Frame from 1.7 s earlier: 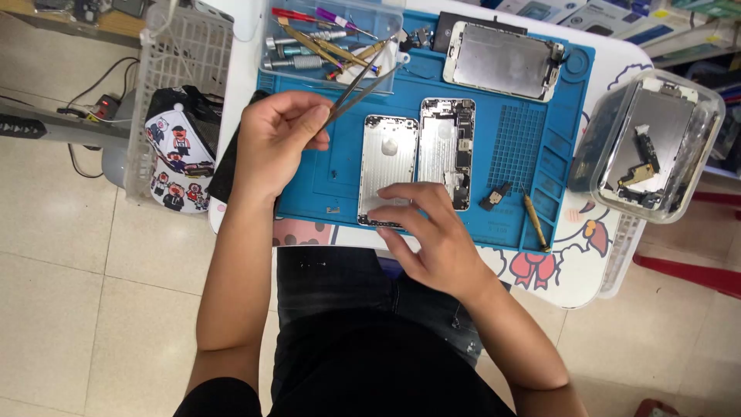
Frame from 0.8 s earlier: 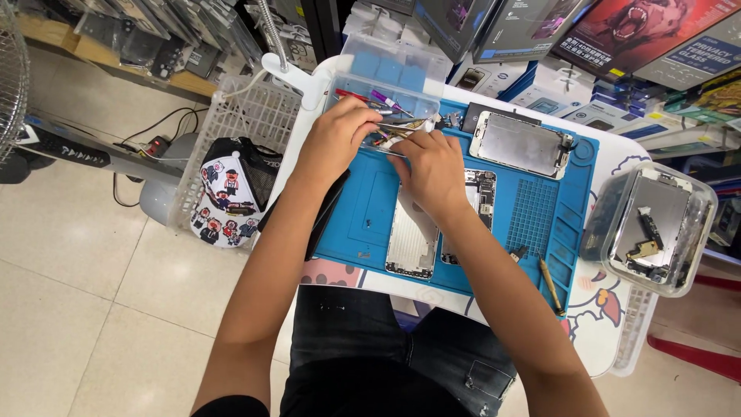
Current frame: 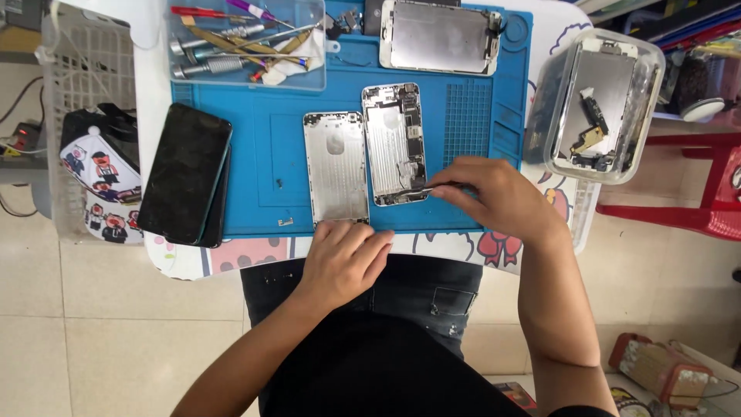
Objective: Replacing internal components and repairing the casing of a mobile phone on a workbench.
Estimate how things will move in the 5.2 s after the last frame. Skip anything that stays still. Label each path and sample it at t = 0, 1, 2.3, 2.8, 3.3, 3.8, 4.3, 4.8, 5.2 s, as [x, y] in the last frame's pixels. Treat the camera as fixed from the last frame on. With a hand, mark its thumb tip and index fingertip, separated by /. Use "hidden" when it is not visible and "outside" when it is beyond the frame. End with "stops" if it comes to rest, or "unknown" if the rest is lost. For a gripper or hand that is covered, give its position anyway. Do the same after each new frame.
curved silver tweezers: [438, 186] [429, 174] [428, 180] [423, 179] [428, 181] [427, 178] [425, 184] [429, 183] [434, 188]
phone housing with logic board: [395, 144] [412, 151] [418, 151] [421, 153] [422, 152] [424, 153] stops
left hand: [386, 246]/[385, 232] [399, 246]/[404, 214] stops
right hand: [435, 194]/[432, 183] [427, 178]/[423, 170] [427, 187]/[421, 181] [422, 183]/[417, 179] [426, 186]/[424, 181] [425, 182]/[422, 179] [425, 191]/[422, 186] [428, 189]/[422, 185] [431, 190]/[428, 185]

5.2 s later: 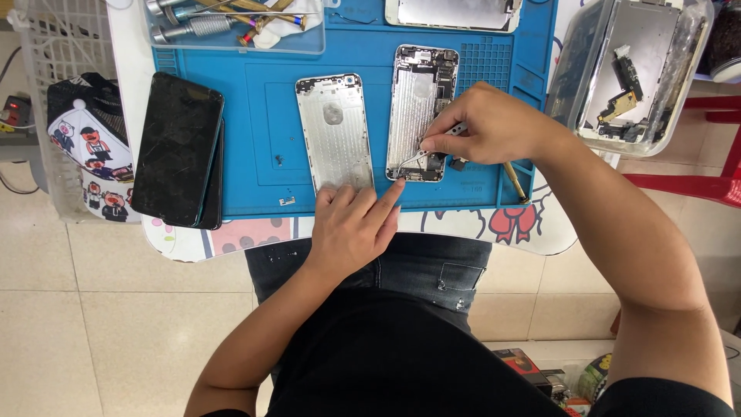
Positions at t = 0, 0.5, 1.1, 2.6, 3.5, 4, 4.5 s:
curved silver tweezers: [432, 146] [438, 127] [424, 155] [536, 175] [425, 210] [443, 207] [422, 211]
black charging port flex cable: [417, 171] [421, 160] [392, 167] [293, 192] [382, 226] [396, 212] [390, 183]
small metal antenna piece with wire: hidden hidden [369, 170] [348, 160] hidden hidden hidden
left hand: [396, 209]/[401, 180] [392, 210]/[396, 185] [368, 175]/[367, 158] [315, 183]/[306, 178] [354, 211]/[353, 190] [381, 216]/[385, 198] [375, 185]/[375, 172]
right hand: [428, 149]/[425, 143] [439, 129]/[435, 120] [423, 160]/[423, 148] [508, 169]/[524, 152] [407, 214]/[387, 214] [409, 211]/[402, 207] [432, 215]/[425, 200]

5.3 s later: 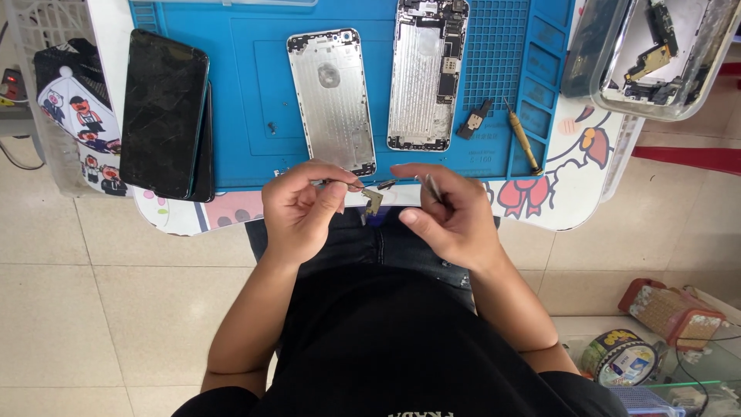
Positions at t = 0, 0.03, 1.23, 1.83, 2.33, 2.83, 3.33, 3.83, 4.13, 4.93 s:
curved silver tweezers: [435, 191] [430, 192] [428, 146] [392, 193] [390, 187] [389, 184] [387, 182] [394, 179] [389, 181] [389, 185]
black charging port flex cable: [373, 191] [372, 191] [363, 178] [352, 168] [353, 166] [356, 163] stops
small metal antenna piece with wire: hidden hidden [359, 168] [350, 157] [354, 149] [357, 146] [355, 145] [354, 144] [356, 142] hidden
left hand: [341, 183]/[347, 176] [342, 184]/[348, 177] [346, 185]/[346, 176] [336, 173]/[335, 167] [339, 170]/[338, 163] [342, 169]/[341, 162] [342, 168]/[343, 162] [338, 163]/[338, 160] stops
right hand: [402, 212]/[401, 172] [397, 214]/[395, 173] [438, 153]/[441, 139] [394, 198]/[398, 189] [392, 190]/[396, 186] [392, 187]/[391, 184] [392, 181]/[392, 182] [397, 179]/[398, 177] [392, 183]/[394, 179] [394, 185]/[394, 181]

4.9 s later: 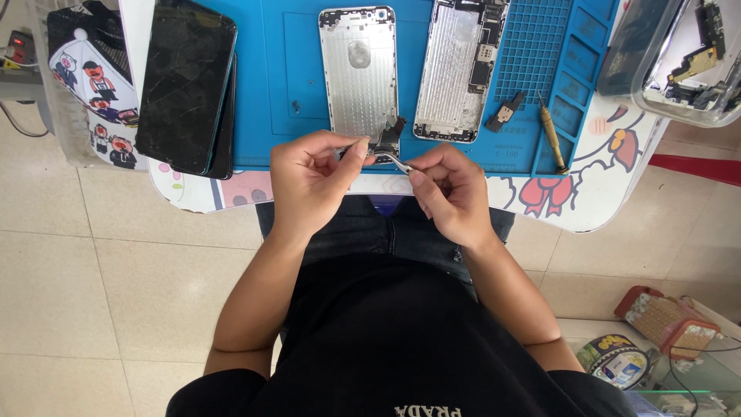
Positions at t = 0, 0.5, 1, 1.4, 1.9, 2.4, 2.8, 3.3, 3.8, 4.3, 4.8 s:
curved silver tweezers: [411, 173] [407, 170] [408, 166] [409, 165] [410, 166] [409, 170] [410, 170] [467, 120] [355, 120] [285, 24] [450, 85]
black charging port flex cable: [383, 145] [378, 142] [380, 140] [381, 140] [383, 141] [382, 145] [380, 143] [369, 199] [375, 214] [359, 209] [379, 186]
small metal antenna piece with wire: hidden hidden [381, 124] hidden hidden hidden [374, 132] [352, 126] [319, 121] [271, 39] [271, 39]
left hand: [364, 145]/[366, 144] [358, 145]/[359, 140] [360, 145]/[361, 139] [362, 144]/[363, 141] [363, 147]/[366, 143] [362, 147]/[365, 142] [360, 144]/[363, 138] [346, 194]/[349, 189] [357, 214]/[363, 210] [339, 205]/[349, 200] [359, 190]/[367, 178]
right hand: [416, 174]/[416, 169] [411, 171]/[412, 168] [412, 169]/[415, 166] [413, 168]/[416, 167] [415, 170]/[415, 167] [409, 174]/[412, 170] [415, 174]/[416, 170] [424, 154]/[441, 128] [344, 135]/[353, 113] [272, 47]/[284, 49] [417, 124]/[451, 122]

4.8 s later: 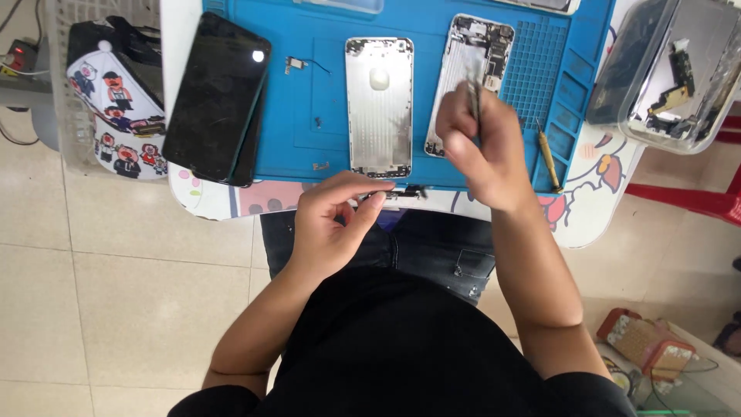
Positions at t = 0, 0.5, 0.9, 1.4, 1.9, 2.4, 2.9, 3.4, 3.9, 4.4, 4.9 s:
curved silver tweezers: [475, 104] [575, 158] [579, 147] [584, 156] stops
empty silver phone housing: [380, 107] [380, 107] [380, 107] [380, 107] [380, 107] [380, 107] [380, 107] [380, 107] [380, 107] [392, 99] [403, 110]
black charging port flex cable: [401, 195] [465, 201] [478, 241] [466, 217] [406, 195] [378, 195] [383, 191] [450, 159] [414, 120] [425, 105] [432, 116]
left hand: [382, 198]/[390, 186] [443, 203]/[452, 189] [464, 242]/[476, 229] [455, 221]/[466, 200] [388, 202]/[390, 180] [369, 208]/[364, 183] [387, 203]/[370, 151] [399, 213]/[384, 153] [421, 171]/[388, 96] [395, 143]/[356, 81] [395, 118]/[394, 67]
right hand: [446, 137]/[473, 137] [581, 173]/[576, 174] [581, 157]/[587, 148] [604, 164]/[608, 152] [628, 387]/[565, 368] [379, 209]/[380, 175] [383, 196]/[373, 178] [455, 145]/[448, 143] [414, 111]/[412, 105] [426, 99]/[421, 93] [437, 95]/[422, 99]

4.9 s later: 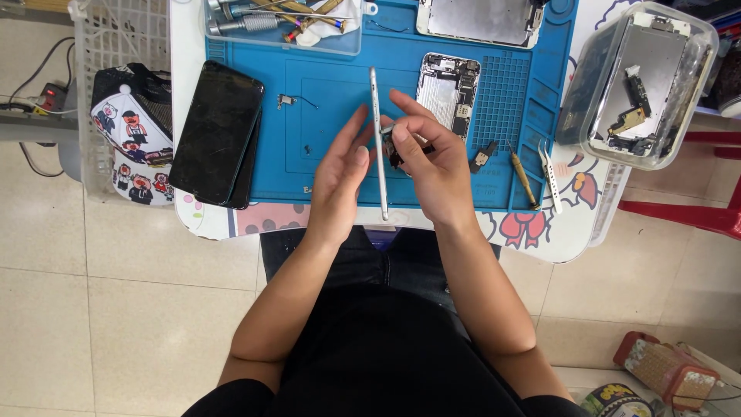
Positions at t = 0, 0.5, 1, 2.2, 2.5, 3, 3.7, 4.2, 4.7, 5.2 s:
empty silver phone housing: [379, 142] [355, 158] [384, 155] [370, 140] [367, 139] [363, 135] [366, 134] [368, 137] [370, 138] [377, 139]
black charging port flex cable: [396, 146] [392, 164] [376, 219] hidden hidden hidden hidden hidden hidden hidden
left hand: [363, 148]/[364, 108] [327, 143]/[350, 105] [332, 136]/[387, 117] [322, 132]/[376, 94] [315, 125]/[374, 94] [308, 119]/[366, 86] [313, 119]/[367, 93] [318, 124]/[371, 97] [320, 124]/[374, 98] [328, 127]/[382, 104]
right hand: [398, 128]/[387, 132] [378, 155]/[375, 150] [377, 228]/[379, 219] [361, 203]/[365, 200] [357, 208]/[359, 202] [360, 208]/[355, 198] [361, 205]/[353, 199] [364, 209]/[356, 201] [364, 214]/[354, 201] [356, 208]/[357, 200]

